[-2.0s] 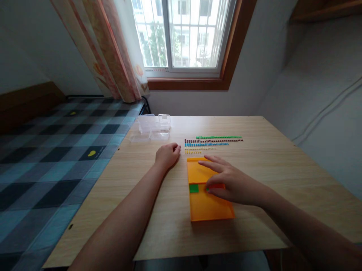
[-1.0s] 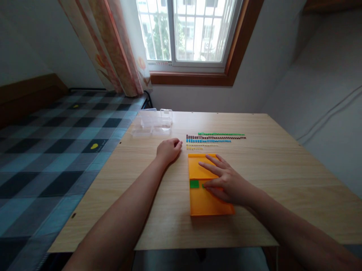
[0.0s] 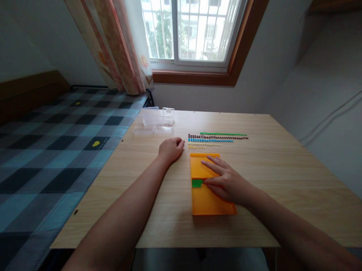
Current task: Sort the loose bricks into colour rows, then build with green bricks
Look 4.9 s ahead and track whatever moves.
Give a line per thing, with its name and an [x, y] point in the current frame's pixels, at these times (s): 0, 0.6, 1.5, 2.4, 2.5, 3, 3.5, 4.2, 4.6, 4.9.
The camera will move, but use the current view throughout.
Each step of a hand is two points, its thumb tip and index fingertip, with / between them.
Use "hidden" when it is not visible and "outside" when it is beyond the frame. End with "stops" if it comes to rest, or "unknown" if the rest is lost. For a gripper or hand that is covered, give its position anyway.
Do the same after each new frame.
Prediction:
small green brick: [201, 133] [201, 133] [201, 133] [199, 132] [198, 129] [210, 187] [207, 190] [202, 185] stops
right hand: [210, 184]/[204, 185] [215, 175]/[209, 175] [202, 130]/[200, 130] [199, 131]/[197, 130] [199, 130]/[197, 129] [213, 185]/[210, 189] [210, 190]/[210, 192] [206, 187]/[204, 191] stops

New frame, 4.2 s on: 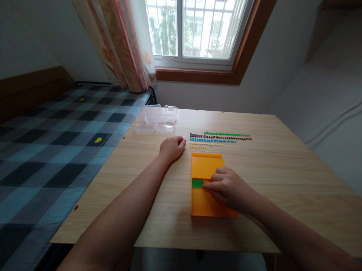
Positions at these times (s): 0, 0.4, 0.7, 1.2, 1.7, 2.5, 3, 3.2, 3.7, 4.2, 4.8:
small green brick: [205, 133] [205, 133] [205, 133] [205, 133] [205, 133] [205, 133] [205, 133] [204, 132] [201, 139] [205, 188] [206, 189]
right hand: [207, 188]/[205, 191] [208, 188]/[207, 193] [207, 188]/[206, 193] [209, 188]/[208, 193] [209, 196]/[209, 199] [211, 130]/[211, 130] [205, 131]/[205, 130] [204, 132]/[204, 131] [203, 140]/[202, 140] [210, 190]/[211, 194] [210, 190]/[213, 196]

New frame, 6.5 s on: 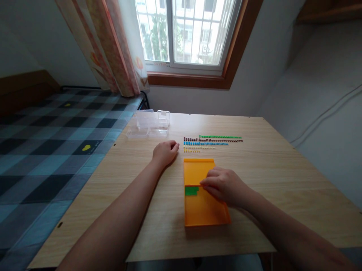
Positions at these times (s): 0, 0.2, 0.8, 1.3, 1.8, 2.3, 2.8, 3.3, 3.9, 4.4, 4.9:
right hand: [204, 185]/[203, 188] [204, 185]/[201, 186] [203, 180]/[202, 181] [211, 165]/[209, 169] [212, 147]/[208, 147] [201, 117]/[200, 117] [217, 111]/[216, 125] [219, 112]/[218, 123] [213, 135]/[211, 134] [211, 137]/[210, 136] [213, 133]/[211, 132]

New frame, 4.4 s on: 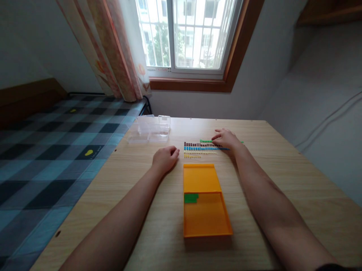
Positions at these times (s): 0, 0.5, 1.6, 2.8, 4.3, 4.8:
small green brick: [213, 142] [214, 138] [202, 204] [199, 201] stops
right hand: [213, 142]/[212, 140] [214, 138]/[213, 137] [205, 207]/[208, 212] [204, 203]/[202, 206] stops

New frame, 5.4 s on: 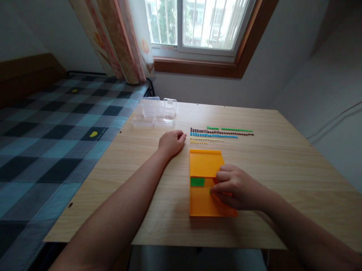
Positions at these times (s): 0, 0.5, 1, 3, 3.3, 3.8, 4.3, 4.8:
small green brick: [208, 128] [208, 128] [208, 128] [208, 128] [208, 128] [206, 126] [204, 126] [209, 110]
right hand: [216, 194]/[213, 196] [211, 187]/[208, 189] [210, 187]/[207, 189] [212, 114]/[210, 114] [208, 123]/[207, 124] [204, 125]/[203, 126] [203, 125]/[203, 125] [209, 110]/[208, 112]

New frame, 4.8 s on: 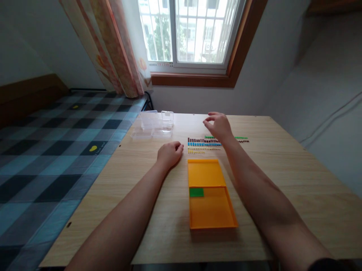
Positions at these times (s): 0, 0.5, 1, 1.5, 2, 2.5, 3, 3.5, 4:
small green brick: [204, 122] [212, 191] [209, 200] [209, 198] [210, 195] [206, 194] [207, 194] [206, 192] [204, 192]
right hand: [205, 121]/[204, 122] [212, 190]/[213, 192] [211, 200]/[214, 205] [211, 197]/[214, 200] [212, 193]/[213, 196] [211, 195]/[212, 196] [212, 195]/[213, 199] [211, 193]/[213, 198] [210, 191]/[214, 197]

